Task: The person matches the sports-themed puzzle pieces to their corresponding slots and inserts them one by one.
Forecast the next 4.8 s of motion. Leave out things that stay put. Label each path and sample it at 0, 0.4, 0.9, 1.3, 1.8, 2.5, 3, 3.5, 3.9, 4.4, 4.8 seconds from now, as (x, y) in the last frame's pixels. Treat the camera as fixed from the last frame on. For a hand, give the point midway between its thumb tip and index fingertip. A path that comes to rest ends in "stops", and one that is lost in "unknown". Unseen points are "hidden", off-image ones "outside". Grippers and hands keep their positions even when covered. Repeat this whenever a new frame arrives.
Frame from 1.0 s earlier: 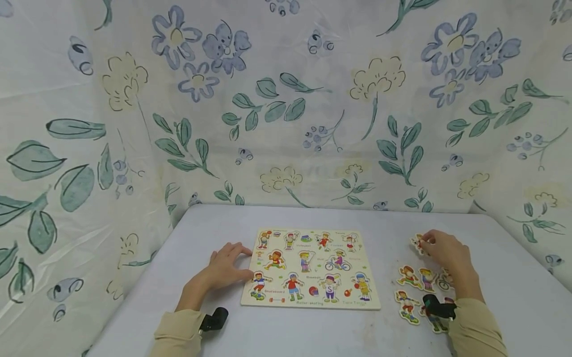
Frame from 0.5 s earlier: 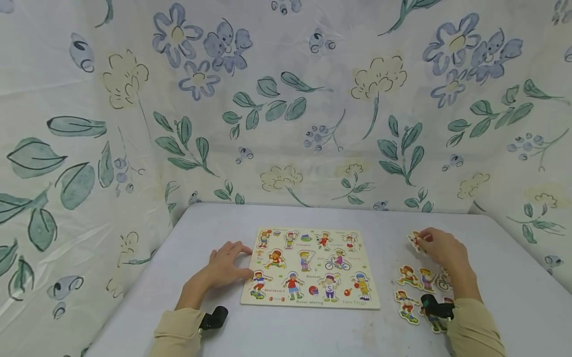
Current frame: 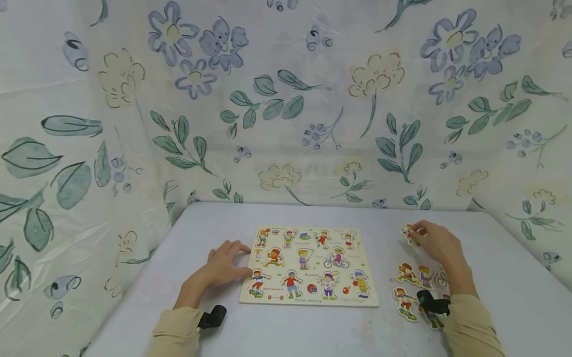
soccer player puzzle piece: (409, 234) (404, 230) (396, 228) (379, 225) (364, 224) (342, 223) (327, 228) (322, 236) stops
right hand: (395, 232) (389, 228) (382, 226) (367, 225) (352, 221) (329, 221) (314, 226) (309, 231) stops

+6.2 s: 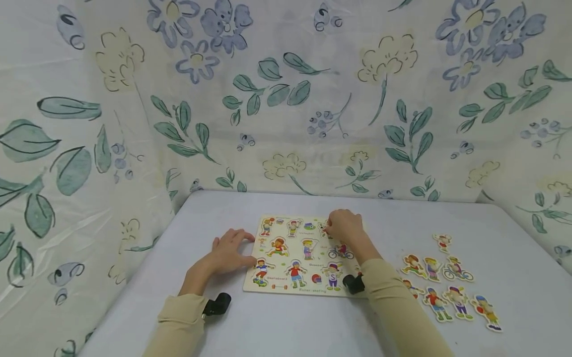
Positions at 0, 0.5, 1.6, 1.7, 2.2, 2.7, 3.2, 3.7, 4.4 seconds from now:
right hand: (314, 228) (312, 223) (326, 228) (329, 227) (343, 223) (360, 216) (391, 216) (417, 225) (429, 237)

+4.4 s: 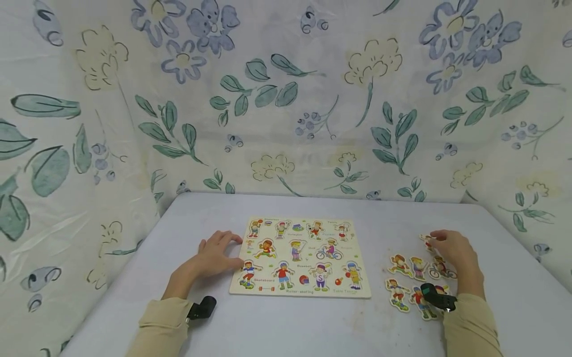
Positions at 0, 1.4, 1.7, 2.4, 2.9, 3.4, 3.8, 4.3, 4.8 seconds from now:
small puzzle piece of child in red shorts: (429, 242) (427, 242) (427, 240) (423, 234) (411, 225) (397, 215) (384, 213) (367, 211) (356, 214)
right hand: (415, 237) (415, 239) (415, 238) (409, 231) (397, 224) (381, 215) (370, 213) (354, 211) (342, 215)

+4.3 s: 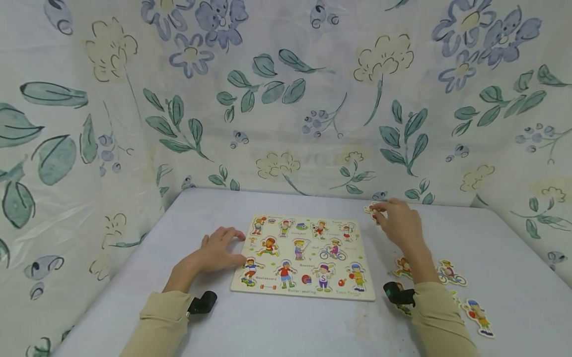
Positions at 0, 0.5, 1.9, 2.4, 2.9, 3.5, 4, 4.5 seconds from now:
small puzzle piece of child in red shorts: (373, 211) (362, 215) (354, 229) (347, 232) stops
right hand: (359, 211) (347, 215) (341, 229) (331, 230) (331, 230) (332, 231) (333, 230) (337, 234)

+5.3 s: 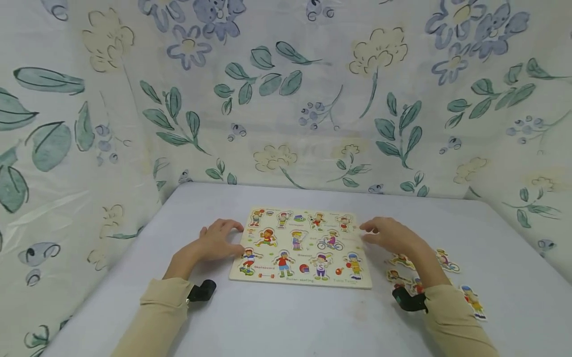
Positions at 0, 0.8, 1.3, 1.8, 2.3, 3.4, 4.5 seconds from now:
running child puzzle piece: (399, 260) (399, 260) (400, 257) (400, 256) (400, 256) (389, 230) (382, 223)
right hand: (346, 234) (380, 247) (388, 255) (388, 255) (387, 254) (373, 229) (367, 223)

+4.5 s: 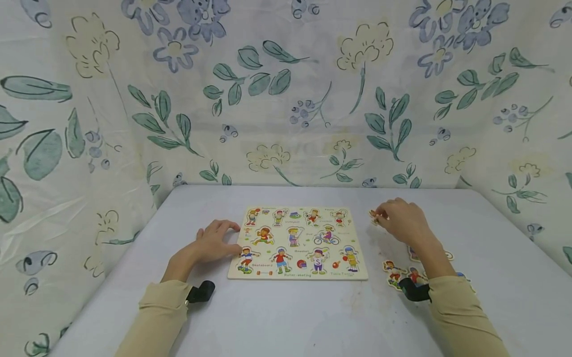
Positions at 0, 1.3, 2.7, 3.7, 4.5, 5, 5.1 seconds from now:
running child puzzle piece: (376, 216) (374, 214) (368, 214) (361, 215) (353, 217) stops
right hand: (362, 217) (359, 216) (354, 217) (347, 218) (340, 221) stops

